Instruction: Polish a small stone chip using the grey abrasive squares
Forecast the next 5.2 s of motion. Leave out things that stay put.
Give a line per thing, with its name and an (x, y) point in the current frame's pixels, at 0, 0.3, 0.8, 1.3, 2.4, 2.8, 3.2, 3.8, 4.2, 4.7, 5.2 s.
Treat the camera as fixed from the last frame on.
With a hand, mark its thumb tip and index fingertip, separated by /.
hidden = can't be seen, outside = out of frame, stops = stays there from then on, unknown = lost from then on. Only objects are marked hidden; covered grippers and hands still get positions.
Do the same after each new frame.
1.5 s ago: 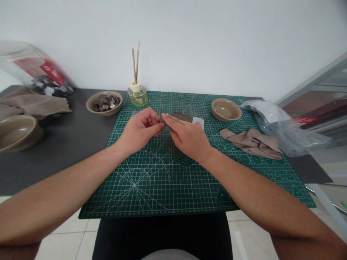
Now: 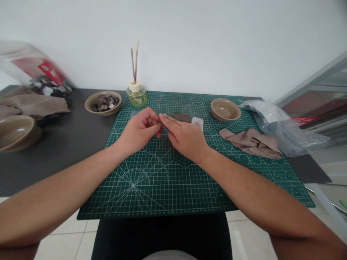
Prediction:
grey abrasive square: (166, 128) (167, 126) (166, 128) (166, 128) (166, 128) (167, 127) (166, 126) (166, 126) (169, 125) (172, 122) (168, 126)
right hand: (170, 130)/(158, 115) (172, 128)/(159, 114) (170, 129)/(158, 114) (170, 129)/(158, 114) (171, 130)/(156, 115) (172, 128)/(158, 114) (172, 128)/(158, 114) (171, 130)/(157, 115) (172, 128)/(160, 113) (175, 125)/(164, 110) (171, 129)/(159, 115)

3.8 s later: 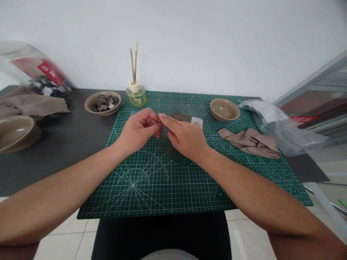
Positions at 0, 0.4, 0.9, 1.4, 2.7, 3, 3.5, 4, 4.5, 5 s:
grey abrasive square: (165, 126) (168, 125) (172, 122) (167, 126) (171, 122) (170, 124) (174, 125) stops
left hand: (162, 126)/(157, 125) (161, 123)/(155, 123) (160, 123)/(154, 121) (162, 126)/(158, 125) (162, 122)/(158, 115) (164, 126)/(161, 117) (167, 129)/(163, 122) stops
right hand: (171, 129)/(157, 115) (172, 128)/(159, 113) (175, 125)/(164, 110) (170, 129)/(159, 115) (173, 123)/(161, 116) (169, 126)/(160, 120) (165, 125)/(165, 126) (164, 124)/(167, 129) stops

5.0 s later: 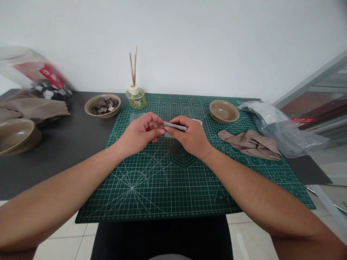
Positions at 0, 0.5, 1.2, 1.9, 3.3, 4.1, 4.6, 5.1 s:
left hand: (166, 132)/(162, 126) (166, 132)/(161, 125) (165, 132)/(160, 125) (166, 133)/(162, 126) (168, 125)/(161, 125) (166, 133)/(164, 129) stops

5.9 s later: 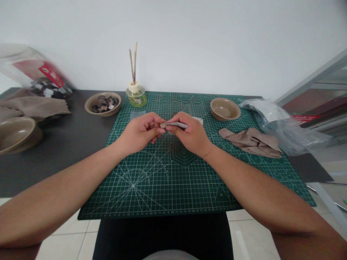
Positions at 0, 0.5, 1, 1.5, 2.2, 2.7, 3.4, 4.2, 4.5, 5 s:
left hand: (167, 130)/(165, 128) (167, 132)/(164, 130) (166, 131)/(164, 128) (166, 130)/(164, 127) (167, 132)/(164, 130) (166, 126)/(163, 130) (168, 127)/(162, 122) (167, 125)/(159, 121) stops
right hand: (163, 125)/(166, 129) (163, 124)/(167, 128) (163, 125)/(166, 129) (163, 125)/(167, 129) (161, 125)/(166, 129) (165, 123)/(167, 125) (167, 127)/(164, 127) (168, 127)/(158, 120) stops

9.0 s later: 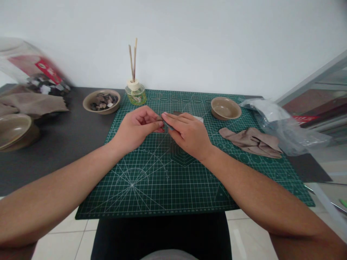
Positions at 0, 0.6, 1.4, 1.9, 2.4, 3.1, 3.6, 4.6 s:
left hand: (163, 125)/(158, 122) (164, 124)/(156, 120) (162, 126)/(156, 122) (162, 126)/(158, 124) (162, 126)/(158, 122) (163, 124)/(158, 122) (160, 128)/(157, 128) (166, 128)/(162, 127)
right hand: (168, 126)/(157, 117) (167, 126)/(158, 115) (167, 128)/(156, 117) (167, 128)/(157, 117) (168, 127)/(158, 117) (168, 127)/(159, 116) (166, 129)/(155, 118) (168, 128)/(166, 129)

